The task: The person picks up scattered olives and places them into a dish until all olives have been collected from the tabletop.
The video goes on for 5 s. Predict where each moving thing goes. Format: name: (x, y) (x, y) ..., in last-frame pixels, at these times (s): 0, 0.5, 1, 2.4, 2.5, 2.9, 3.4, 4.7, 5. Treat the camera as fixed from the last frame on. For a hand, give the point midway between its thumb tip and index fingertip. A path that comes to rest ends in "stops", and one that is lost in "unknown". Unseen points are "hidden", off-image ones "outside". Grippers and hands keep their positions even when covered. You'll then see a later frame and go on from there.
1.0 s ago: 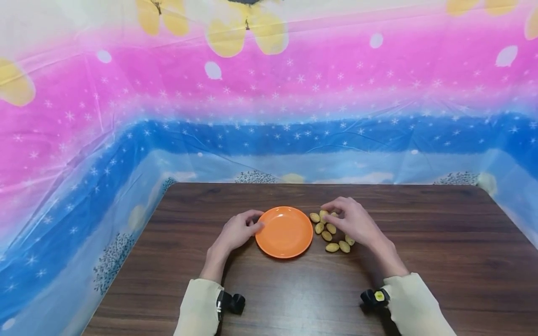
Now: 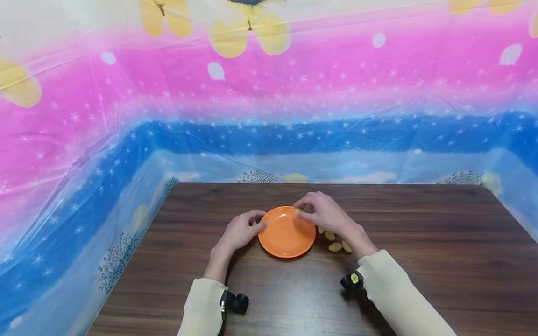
yellow-green olive: (297, 213) (289, 214) stops
right hand: (289, 210) (281, 211) (277, 214) (294, 212) (296, 213) (305, 212) (315, 211) (326, 212) (327, 213)

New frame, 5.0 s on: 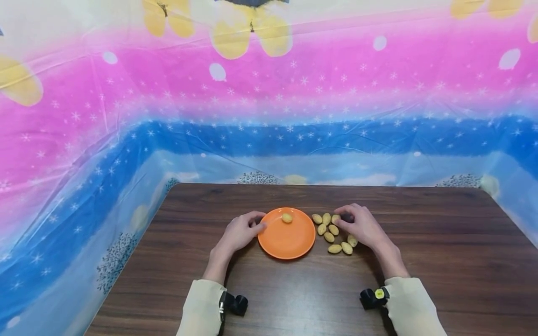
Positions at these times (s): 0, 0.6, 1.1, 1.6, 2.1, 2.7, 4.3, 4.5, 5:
yellow-green olive: (335, 219) (335, 219) (335, 214) (324, 215) (309, 219) (303, 219) (295, 218) stops
right hand: (327, 214) (326, 215) (325, 211) (315, 213) (301, 216) (294, 216) (291, 216) (296, 215) (303, 214)

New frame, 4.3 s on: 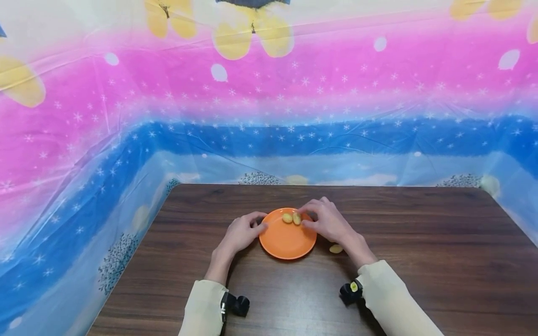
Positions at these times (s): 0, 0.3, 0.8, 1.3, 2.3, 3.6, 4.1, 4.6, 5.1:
yellow-green olive: (327, 218) (327, 218) (327, 218) (327, 218) (327, 218) (328, 219) (327, 216) (320, 214) (312, 217)
right hand: (293, 216) (297, 215) (304, 214) (311, 213) (318, 213) (319, 214) (318, 212) (312, 212) (303, 214)

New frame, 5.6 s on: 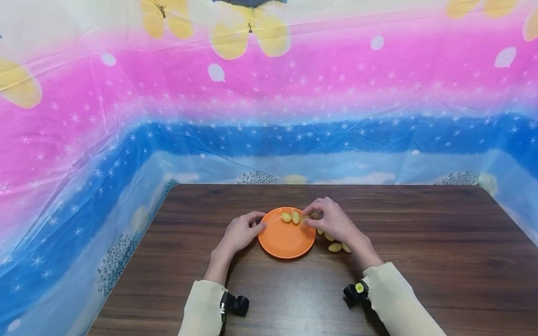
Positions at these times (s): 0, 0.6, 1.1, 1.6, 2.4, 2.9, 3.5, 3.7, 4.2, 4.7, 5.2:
yellow-green olive: (317, 218) (317, 218) (317, 218) (317, 218) (317, 218) (317, 218) (317, 217) (315, 217) (308, 216) (300, 217) (293, 219)
right hand: (297, 216) (296, 217) (301, 214) (307, 212) (307, 212) (307, 214) (307, 213) (305, 213) (298, 213) (291, 215) (283, 217)

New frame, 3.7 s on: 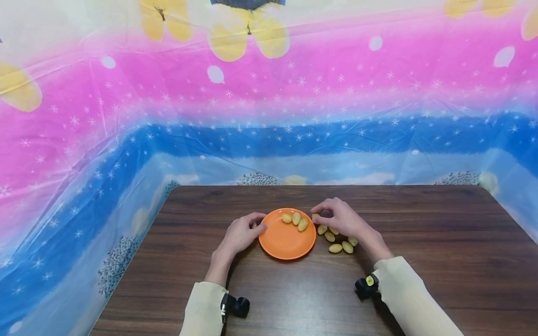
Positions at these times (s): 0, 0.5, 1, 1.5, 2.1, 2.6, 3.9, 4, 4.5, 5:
yellow-green olive: (315, 217) (308, 217) (300, 218) (293, 220) (283, 223) stops
right hand: (305, 214) (298, 214) (291, 216) (283, 218) (273, 221) (270, 223) (289, 220) (291, 221) (298, 222) (305, 224)

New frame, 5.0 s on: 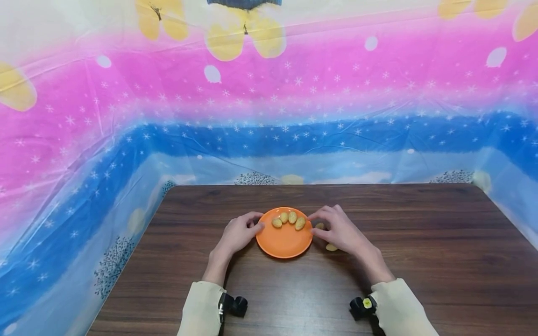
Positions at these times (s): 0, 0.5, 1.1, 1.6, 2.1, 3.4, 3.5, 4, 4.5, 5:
yellow-green olive: (319, 227) (319, 227) (319, 227) (319, 228) (319, 228) (309, 228) (308, 229) (303, 233) stops

